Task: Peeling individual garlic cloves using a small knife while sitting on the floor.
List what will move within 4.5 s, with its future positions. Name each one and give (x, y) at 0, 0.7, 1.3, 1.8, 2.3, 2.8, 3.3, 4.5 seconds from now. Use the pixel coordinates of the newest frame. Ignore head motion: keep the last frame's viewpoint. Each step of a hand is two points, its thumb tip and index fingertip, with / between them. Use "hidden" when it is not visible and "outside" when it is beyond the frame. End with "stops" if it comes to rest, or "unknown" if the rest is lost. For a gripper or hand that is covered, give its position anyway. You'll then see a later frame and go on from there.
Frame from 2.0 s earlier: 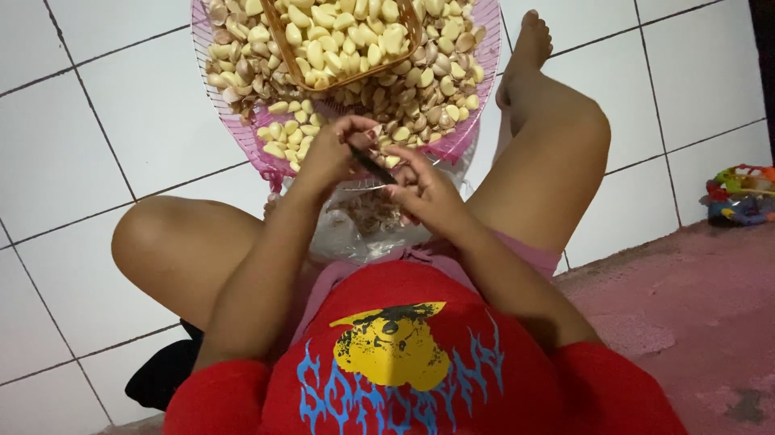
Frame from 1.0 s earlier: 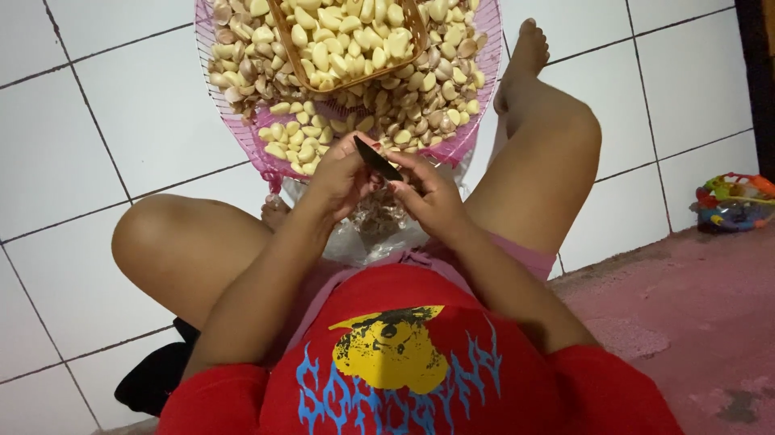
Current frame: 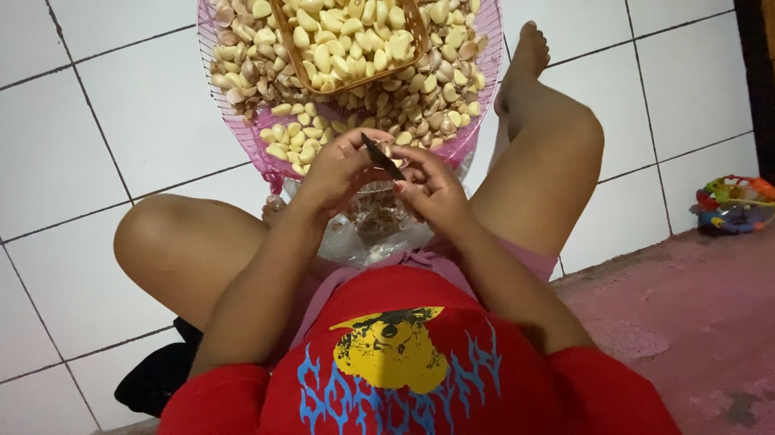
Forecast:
small dark knife: (389, 164) (401, 156) (409, 163) (407, 157) (389, 159) (392, 158) (414, 152) (427, 144)
garlic clove: (384, 151) (391, 155) (392, 145) (377, 137) (384, 146) (381, 162) (398, 152) (372, 140)
left hand: (385, 149)/(388, 138) (382, 153)/(392, 150) (389, 154)/(390, 131) (374, 143)/(378, 113) (386, 150)/(390, 131) (389, 161)/(396, 141) (390, 164)/(397, 144) (354, 134)/(365, 144)
right hand: (401, 185)/(400, 150) (414, 170)/(406, 145) (418, 170)/(407, 146) (412, 171)/(414, 130) (402, 180)/(398, 145) (402, 177)/(402, 148) (421, 163)/(414, 146) (427, 157)/(431, 125)

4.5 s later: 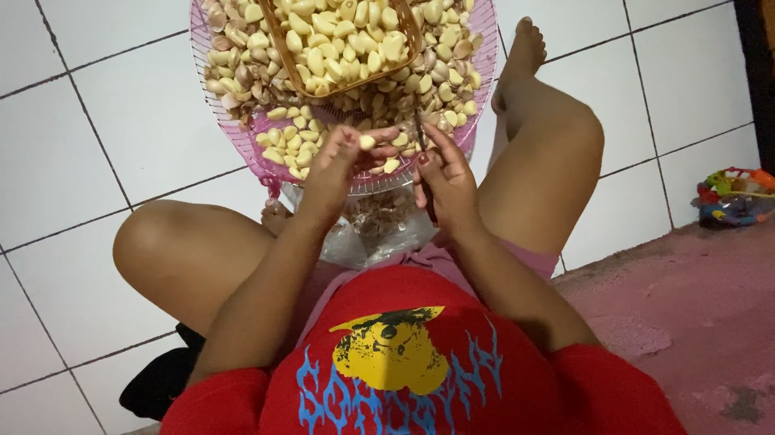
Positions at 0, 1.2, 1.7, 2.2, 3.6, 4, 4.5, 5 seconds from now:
small dark knife: (423, 145) (375, 226) (371, 224) (377, 204) (384, 169) (378, 168) (386, 159) (407, 165)
left hand: (348, 137)/(360, 146) (290, 89)/(309, 116) (331, 148)/(321, 144) (349, 145)/(339, 149) (374, 147)/(377, 132) (370, 143)/(375, 135) (377, 142)/(376, 129) (378, 149)/(384, 125)
right hand: (422, 157)/(427, 125) (389, 234)/(356, 215) (388, 238)/(365, 221) (388, 217)/(376, 199) (396, 188)/(392, 147) (391, 183)/(386, 144) (387, 176)/(388, 142) (413, 161)/(407, 137)

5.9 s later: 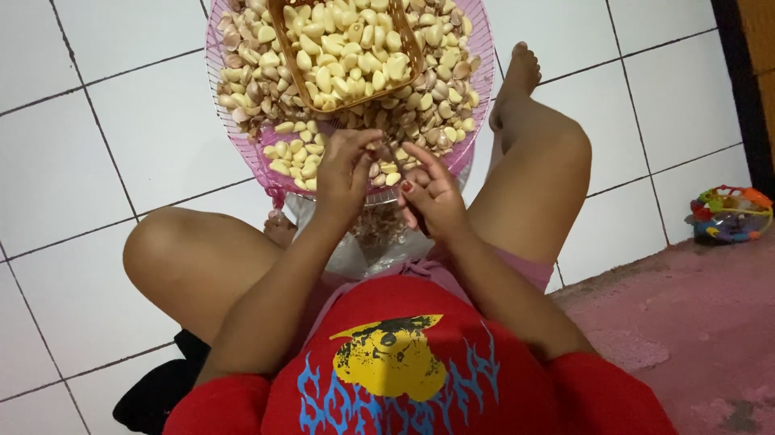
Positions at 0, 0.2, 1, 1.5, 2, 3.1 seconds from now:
garlic clove: (377, 145) (382, 148) (386, 149) (388, 150) (383, 143) (394, 151)
left hand: (371, 154)/(380, 136) (382, 159)/(396, 142) (391, 157)/(392, 150) (390, 163)/(395, 138) (384, 152)/(380, 132) (392, 160)/(394, 144)
right hand: (407, 183)/(409, 144) (402, 184)/(399, 151) (406, 176)/(401, 150) (417, 168)/(410, 153) stops

